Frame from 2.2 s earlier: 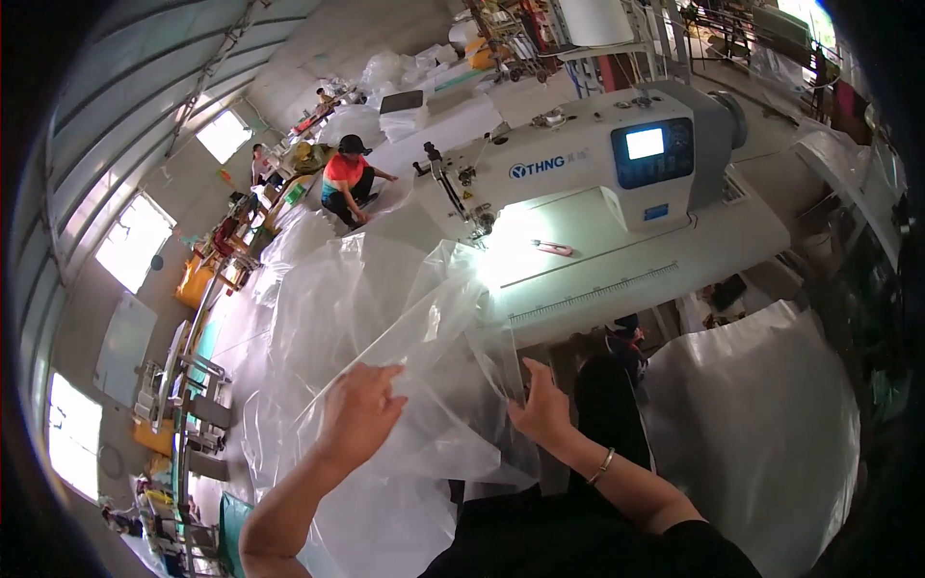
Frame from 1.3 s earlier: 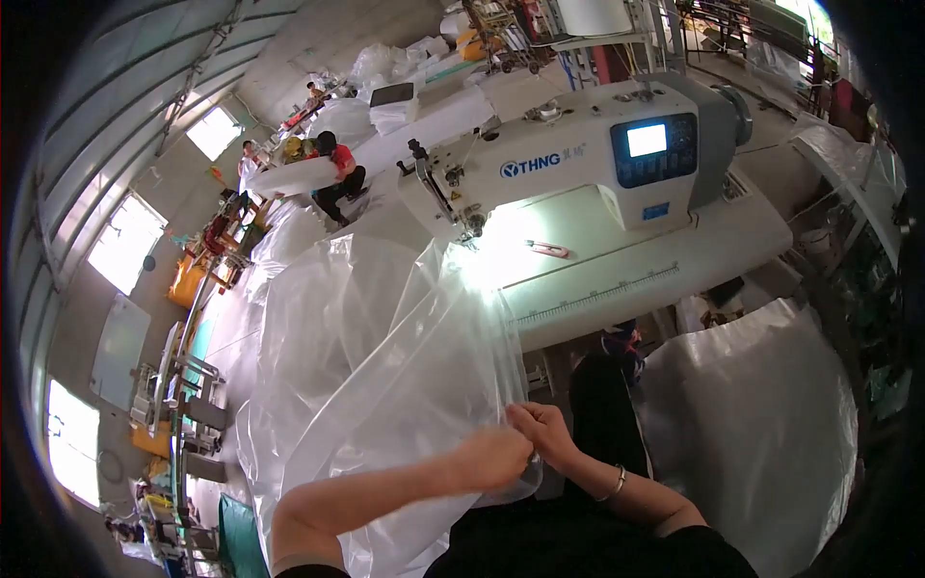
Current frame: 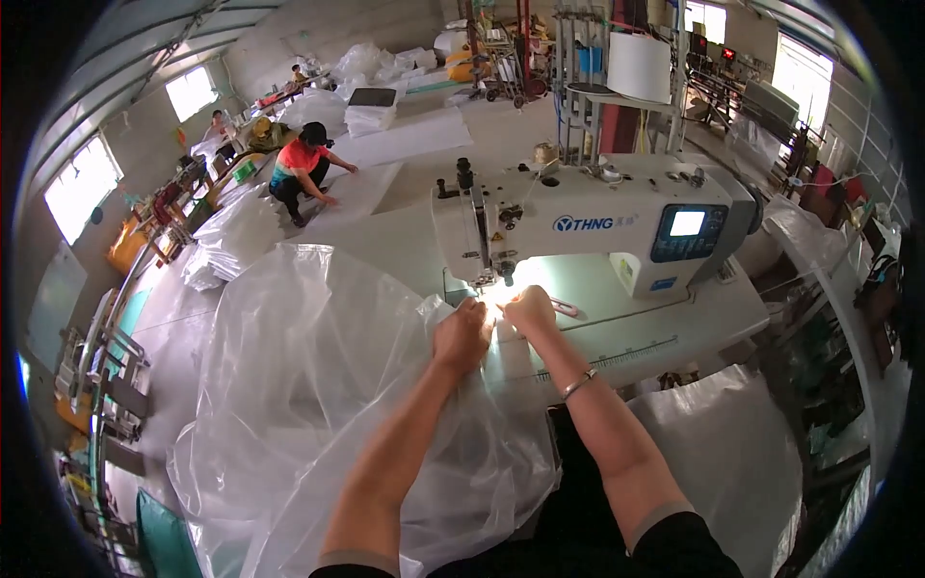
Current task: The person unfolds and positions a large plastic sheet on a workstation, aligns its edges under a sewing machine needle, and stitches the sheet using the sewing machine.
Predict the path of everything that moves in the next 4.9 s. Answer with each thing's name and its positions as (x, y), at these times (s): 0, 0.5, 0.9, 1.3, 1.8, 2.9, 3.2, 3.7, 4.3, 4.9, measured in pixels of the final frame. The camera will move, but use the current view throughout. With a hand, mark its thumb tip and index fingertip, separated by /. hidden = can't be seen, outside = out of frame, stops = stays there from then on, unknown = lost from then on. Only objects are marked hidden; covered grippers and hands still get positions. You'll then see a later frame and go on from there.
large translucent plastic sheet: (340, 397) (336, 396) (333, 397) (333, 398) (332, 398) (330, 401) (335, 395) (337, 396) (349, 391) (355, 452)
left hand: (492, 320)/(483, 316) (488, 315)/(482, 308) (489, 323)/(485, 316) (486, 319)/(484, 314) (480, 320)/(482, 313) (488, 325)/(478, 324) (491, 329)/(486, 317) (489, 327)/(483, 322) (482, 322)/(476, 315) (396, 567)/(403, 544)
right hand: (498, 304)/(513, 314) (498, 308)/(504, 310) (509, 300)/(515, 301) (495, 311)/(504, 311) (489, 316)/(493, 318) (494, 341)/(492, 342) (499, 310)/(500, 310) (499, 313)/(500, 309) (485, 358)/(487, 355) (546, 428)/(545, 414)

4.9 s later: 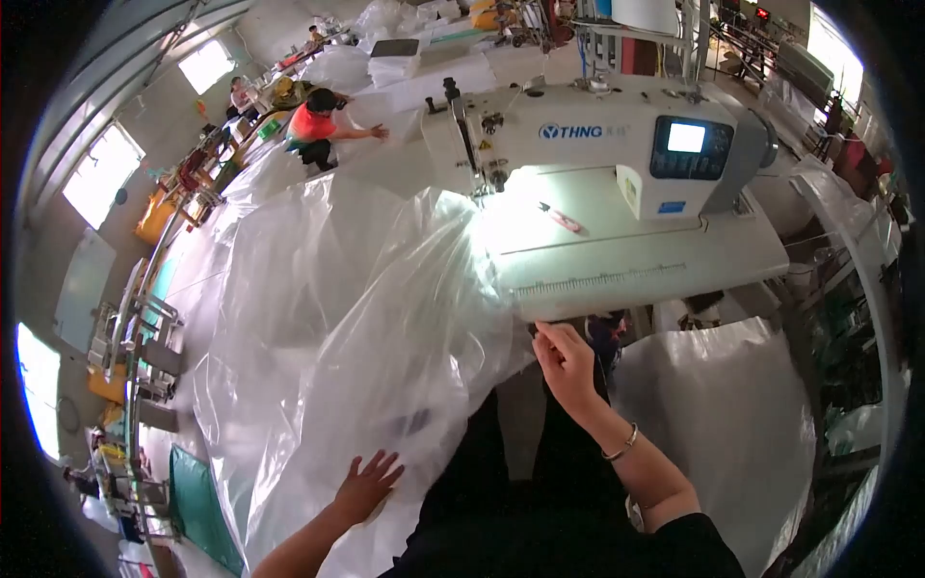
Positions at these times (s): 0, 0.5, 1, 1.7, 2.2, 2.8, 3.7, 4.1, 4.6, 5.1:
large translucent plastic sheet: (354, 361) (347, 412) (342, 431) (338, 422) (349, 430) (344, 416) (332, 350) (331, 336) (343, 350) (351, 329)
left hand: (393, 490)/(402, 466) (430, 492)/(423, 466) (342, 545)/(340, 535) (459, 475)/(454, 445) (484, 476)/(490, 464) (498, 468)/(488, 479) (486, 474)/(472, 474) (464, 430)/(464, 438) (503, 410)/(498, 427) (473, 348)/(479, 313)
right hand: (539, 340)/(539, 325) (490, 378)/(488, 372) (433, 506)/(418, 500) (502, 437)/(511, 427) (505, 486)/(508, 483) (495, 394)/(487, 397) (491, 257)/(492, 250) (488, 251)/(489, 247) (510, 315)/(511, 302) (498, 314)/(501, 299)

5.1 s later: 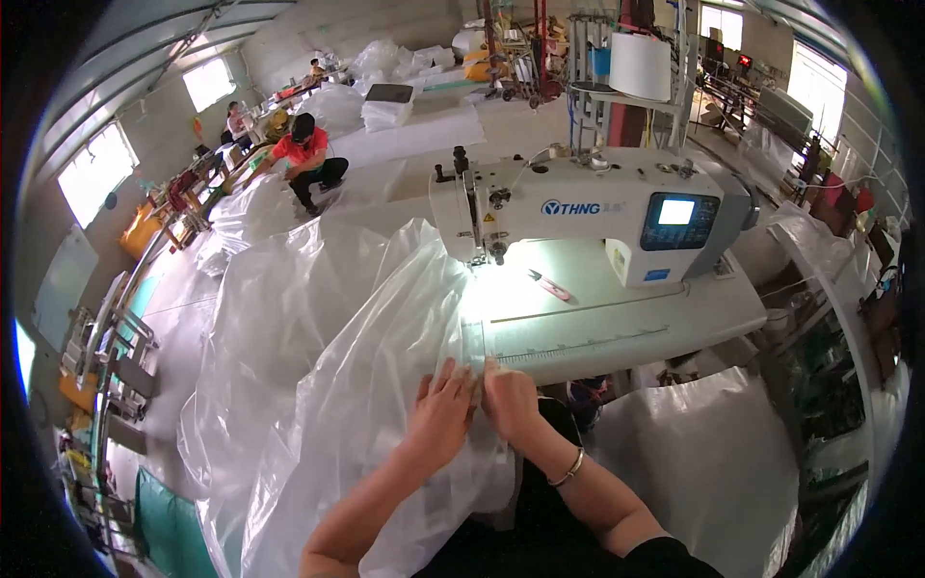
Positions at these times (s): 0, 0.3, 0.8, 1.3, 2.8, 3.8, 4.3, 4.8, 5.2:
large translucent plastic sheet: (347, 387) (350, 384) (341, 395) (319, 412) (336, 432) (342, 415) (337, 395) (334, 365) (341, 364)
left hand: (468, 412)/(474, 379) (479, 516)/(464, 469) (375, 541)/(347, 522) (277, 522)/(252, 496) (418, 498)/(424, 487) (478, 502)/(477, 500) (475, 491)/(474, 487) (470, 416)/(470, 411) (497, 378)/(500, 379)
right hand: (491, 379)/(493, 365) (486, 344)/(488, 345) (479, 319)/(482, 311) (408, 445)/(424, 426) (455, 494)/(459, 487) (441, 457)/(433, 449) (487, 375)/(491, 358) (485, 335)/(488, 331) (491, 318)/(493, 318)

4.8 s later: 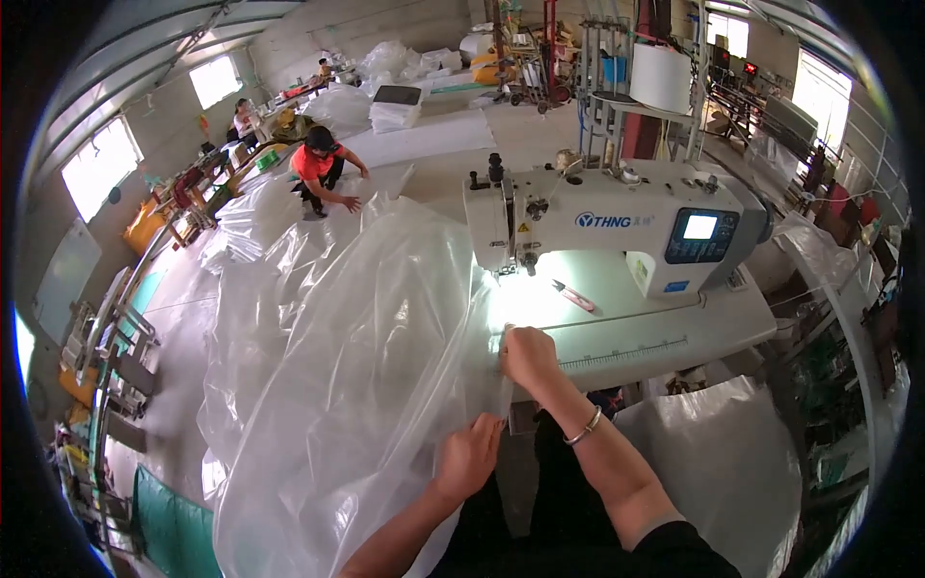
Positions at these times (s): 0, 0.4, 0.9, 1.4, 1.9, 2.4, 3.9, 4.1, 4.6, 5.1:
large translucent plastic sheet: (354, 376) (372, 377) (383, 388) (373, 357) (364, 341) (380, 372) (383, 343) (381, 347) (355, 355) (335, 363)
pink thread snips: (575, 296) (575, 296) (575, 296) (575, 296) (575, 296) (575, 296) (575, 296) (589, 305) (536, 305) (496, 302)
left hand: (499, 429)/(498, 424) (526, 391)/(527, 391) (511, 376)/(517, 357) (493, 325)/(494, 306) (484, 295)/(484, 280) (498, 346)/(501, 328) (513, 345)/(508, 321) (518, 345)/(508, 321) (486, 304)/(484, 294) (450, 306)/(447, 302)
right hand: (510, 346)/(513, 342) (514, 329)/(517, 328) (525, 401)/(527, 394) (512, 350)/(514, 355) (507, 322)/(511, 319) (521, 347)/(526, 347) (532, 260)/(536, 277) (549, 276)/(555, 278) (538, 304)/(543, 304) (501, 314)/(502, 301)

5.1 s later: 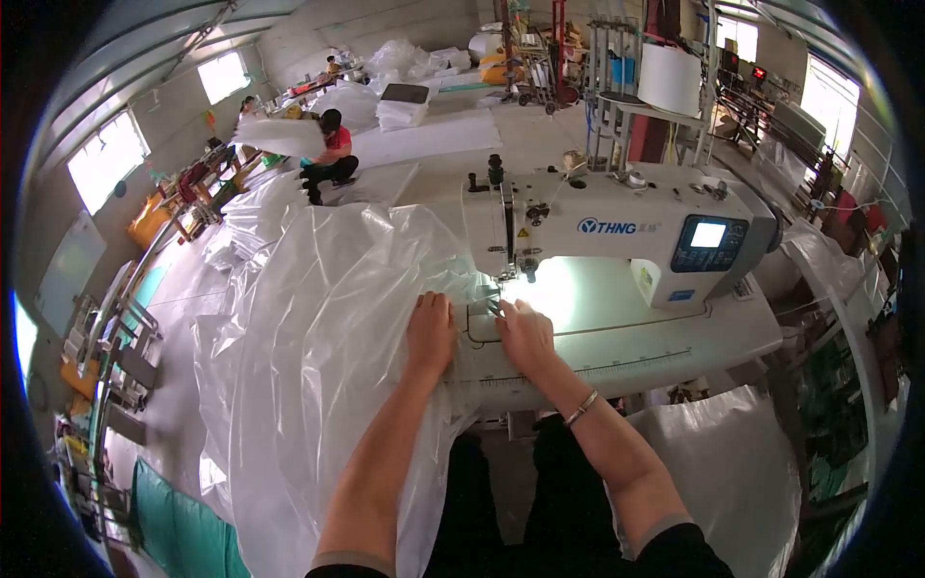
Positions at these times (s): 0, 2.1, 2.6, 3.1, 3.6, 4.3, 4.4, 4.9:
large translucent plastic sheet: (325, 368) hidden outside stops
pink thread snips: (496, 308) (554, 328) stops
large translucent plastic sheet: hidden (314, 489) (314, 489) (301, 474) (292, 480) (336, 508) (331, 518) (363, 522)
left hand: (448, 311)/(445, 306) outside (351, 552)/(338, 540) (321, 526)/(319, 521) (318, 533)/(310, 524) outside (400, 564)/(386, 539) (464, 541)/(458, 533)
right hand: (500, 320)/(502, 307) (453, 503)/(450, 488) (488, 487)/(488, 477) (472, 470)/(473, 463) (346, 522)/(342, 537) (434, 494)/(431, 493) (436, 504)/(436, 505) (478, 518)/(474, 529)

